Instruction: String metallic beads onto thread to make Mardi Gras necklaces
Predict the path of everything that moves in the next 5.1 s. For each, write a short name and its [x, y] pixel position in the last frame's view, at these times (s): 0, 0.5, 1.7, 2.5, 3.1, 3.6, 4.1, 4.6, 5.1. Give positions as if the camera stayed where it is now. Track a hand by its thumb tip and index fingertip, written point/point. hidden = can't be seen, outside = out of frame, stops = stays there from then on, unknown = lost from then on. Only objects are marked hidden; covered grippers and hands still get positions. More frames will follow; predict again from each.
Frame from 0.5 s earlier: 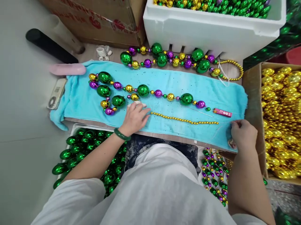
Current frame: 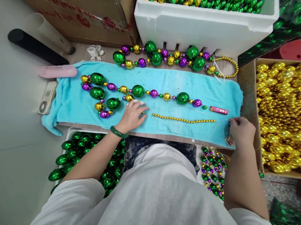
strand of small gold beads: [183, 120] [184, 121] [185, 121] [183, 121] [181, 121] [179, 120] stops
left hand: [147, 115]/[149, 110] [147, 115]/[148, 113] [159, 119]/[160, 116] [148, 116]/[149, 111] [138, 102]/[140, 102] [165, 120]/[166, 117] [166, 120]/[167, 115] [166, 119]/[167, 115] [169, 119]/[169, 117]

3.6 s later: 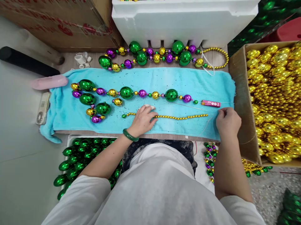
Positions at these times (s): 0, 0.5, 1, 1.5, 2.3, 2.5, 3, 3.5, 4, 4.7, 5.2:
strand of small gold beads: [172, 117] [170, 117] [170, 118] [170, 117] [172, 118] [170, 118] [156, 116] [161, 116] [163, 116] [166, 116] [165, 116]
left hand: [156, 119]/[158, 116] [157, 119]/[159, 114] [158, 118]/[159, 114] [160, 118]/[161, 115] [174, 120]/[175, 116] [171, 119]/[172, 118] [180, 120]/[180, 118] [187, 120]/[185, 117] [190, 119]/[188, 115] [195, 117]/[194, 116] [204, 117]/[200, 115]

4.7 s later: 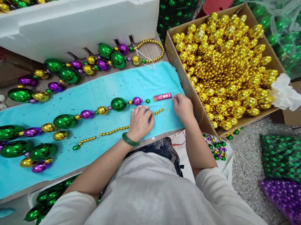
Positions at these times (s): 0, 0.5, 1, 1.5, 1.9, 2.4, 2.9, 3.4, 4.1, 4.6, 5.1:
strand of small gold beads: [122, 128] [122, 128] [120, 128] [99, 139] [114, 130] [98, 138] [101, 136] [98, 138] [93, 143] [93, 143] [98, 139]
small scissors: hidden hidden hidden [183, 122] [183, 122] [183, 122] [182, 112] [187, 117] [153, 131] [153, 130] [155, 126]
left hand: [153, 117]/[153, 115] [160, 112]/[159, 111] [156, 111]/[157, 112] [142, 112]/[141, 113] [112, 123]/[112, 124] [145, 117]/[148, 118] [145, 117]/[144, 118] [144, 116]/[143, 118] [144, 119]/[142, 121] [146, 122]/[145, 125] [147, 119]/[147, 123]
right hand: [174, 99]/[172, 100] [174, 99]/[172, 100] [176, 99]/[173, 100] [152, 112]/[150, 114] [160, 106]/[160, 108] [159, 106]/[159, 108] [185, 110]/[187, 111] [189, 121]/[188, 121] [152, 125]/[150, 128] [150, 125]/[150, 128] [152, 123]/[152, 125]

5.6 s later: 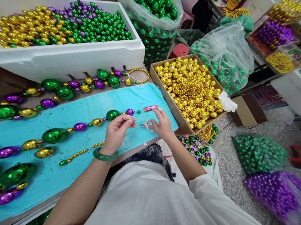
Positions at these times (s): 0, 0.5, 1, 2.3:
strand of small gold beads: [93, 146] [89, 151] [84, 152] [54, 161]
left hand: [133, 120]/[133, 121] [130, 120]/[129, 120] [128, 119]/[129, 119] [98, 144]/[103, 132]
right hand: [150, 120]/[149, 114] [187, 93]/[182, 93] [184, 92]/[181, 91] [94, 144]/[95, 146]

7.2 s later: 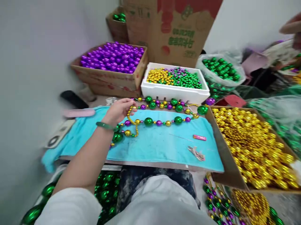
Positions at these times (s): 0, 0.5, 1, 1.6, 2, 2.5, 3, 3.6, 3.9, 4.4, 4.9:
green, purple and gold bead necklace: [149, 122] [137, 122] [153, 120] [146, 120] [148, 120] [153, 122] [156, 121] [157, 122] stops
strand of small gold beads: [132, 120] [104, 87] [134, 115] [172, 133] [171, 134] [168, 135] [171, 133] [171, 135] [173, 133] [176, 134] [180, 133]
small scissors: [197, 153] [197, 153] [197, 153] [197, 153] [197, 153] [197, 153] [191, 148] [197, 149] [194, 148] [198, 130] [201, 129]
left hand: [135, 101]/[133, 103] [106, 64]/[108, 66] [141, 94]/[140, 96] [178, 115]/[177, 117] [179, 121]/[178, 124] [184, 125]/[183, 126] [184, 124]/[182, 124] [182, 124]/[181, 124] [183, 124]/[182, 124] [190, 128]/[186, 129] [193, 129]/[188, 130]

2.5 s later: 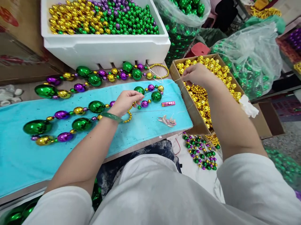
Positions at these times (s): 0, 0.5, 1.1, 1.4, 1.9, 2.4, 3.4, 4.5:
green, purple and gold bead necklace: [96, 108] [100, 106] [102, 106] stops
strand of small gold beads: [129, 117] [132, 113] [133, 114] [134, 112] [137, 112] [143, 109] [147, 107] [144, 108]
small scissors: [167, 121] [163, 119] [167, 118] [166, 117] [161, 98] [166, 96] [159, 108] [173, 111]
left hand: [145, 97]/[144, 99] [145, 96]/[143, 97] [144, 97]/[142, 97] [144, 96]/[143, 97] [152, 99]/[150, 102] [155, 100]/[152, 102] [153, 100]/[149, 103] [148, 98]/[146, 101]
right hand: [183, 76]/[186, 80] [166, 122]/[165, 120] [168, 114]/[170, 113] [168, 120]/[168, 116] [154, 101]/[154, 98] [159, 94]/[158, 96] [155, 99]/[153, 106] [171, 111]/[172, 111]

